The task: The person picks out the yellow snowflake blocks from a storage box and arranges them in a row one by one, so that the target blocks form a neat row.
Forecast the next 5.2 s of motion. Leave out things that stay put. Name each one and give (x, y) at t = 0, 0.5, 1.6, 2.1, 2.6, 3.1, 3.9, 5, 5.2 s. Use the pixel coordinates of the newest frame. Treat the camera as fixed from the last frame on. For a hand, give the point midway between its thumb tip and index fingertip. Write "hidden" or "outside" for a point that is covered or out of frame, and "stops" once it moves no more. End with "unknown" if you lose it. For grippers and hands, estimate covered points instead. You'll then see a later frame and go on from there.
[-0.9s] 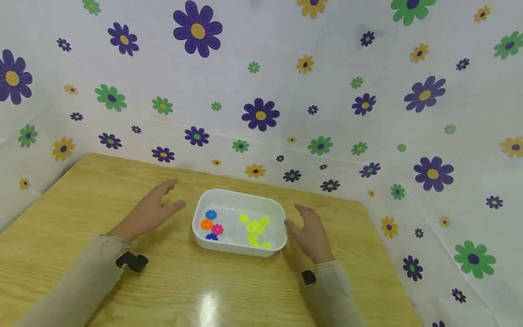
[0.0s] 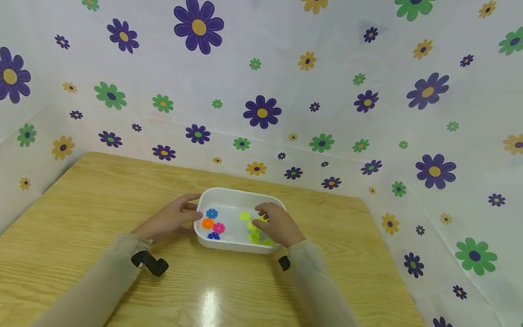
yellow snowflake block: (255, 224) (255, 222) (263, 212) (293, 215) (299, 224) (297, 228) stops
right hand: (256, 215) (253, 221) (265, 209) (296, 209) (301, 219) (300, 223) (299, 224) (300, 214) (296, 212)

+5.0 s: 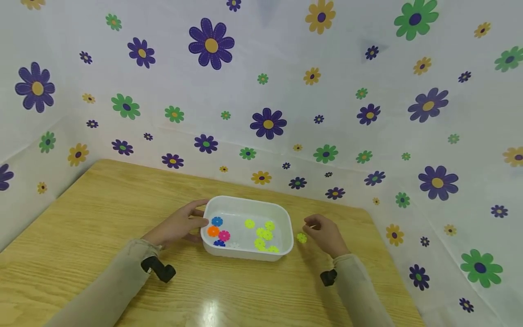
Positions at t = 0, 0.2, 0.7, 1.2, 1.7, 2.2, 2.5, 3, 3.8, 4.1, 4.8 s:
yellow snowflake block: (249, 223) (249, 223) (249, 223) (249, 223) (249, 223) (245, 229) (244, 234) (243, 235) (286, 220) (305, 223) (313, 237)
right hand: (304, 222) (300, 220) (281, 218) (258, 220) (249, 223) (247, 227) (246, 232) (247, 229) (290, 216) (309, 220) (317, 234)

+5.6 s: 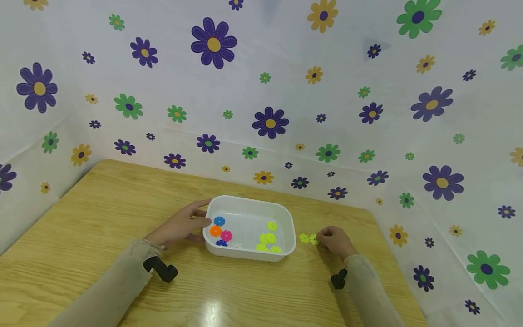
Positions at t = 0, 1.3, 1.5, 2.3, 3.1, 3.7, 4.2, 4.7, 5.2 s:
yellow snowflake block: (271, 239) (271, 239) (271, 239) (271, 239) (262, 236) (256, 234) (253, 226) (269, 222) (305, 225)
right hand: (317, 236) (300, 217) (292, 217) (265, 223) (260, 232) (256, 231) (257, 222) (273, 217) (308, 220)

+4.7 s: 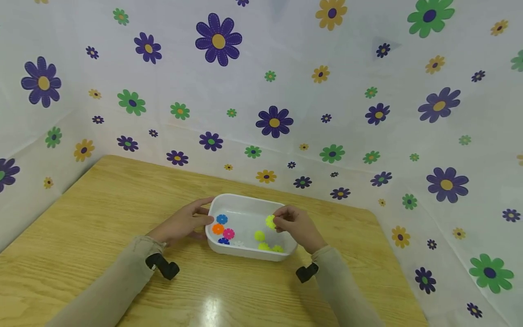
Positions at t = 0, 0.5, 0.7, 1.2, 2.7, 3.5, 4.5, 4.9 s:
yellow snowflake block: (271, 222) (307, 225) (321, 231) (327, 240) stops
right hand: (275, 217) (310, 221) (322, 225) (328, 236) (328, 237) (316, 221) (279, 216) (266, 221)

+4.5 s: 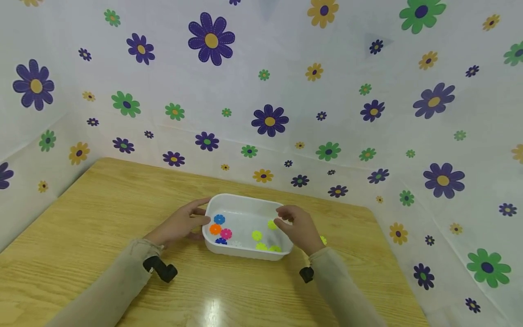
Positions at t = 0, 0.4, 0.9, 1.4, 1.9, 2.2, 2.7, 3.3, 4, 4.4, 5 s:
yellow snowflake block: (257, 235) (257, 235) (256, 234) (257, 235) (256, 234) (257, 228) (280, 213) (329, 231) (330, 241) stops
right hand: (276, 215) (263, 220) (257, 234) (257, 234) (258, 229) (259, 223) (284, 211) (329, 227) (331, 236) (331, 236) (325, 229)

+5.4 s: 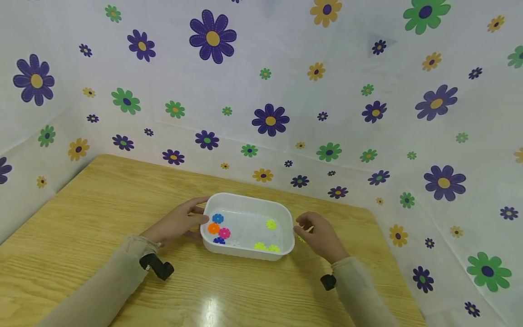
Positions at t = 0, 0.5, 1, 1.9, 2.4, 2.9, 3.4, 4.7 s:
yellow snowflake block: (260, 246) (260, 246) (260, 246) (252, 242) (252, 241) (265, 222) (310, 224) (338, 246)
right hand: (296, 223) (269, 231) (257, 239) (254, 240) (254, 235) (268, 219) (311, 220) (339, 242)

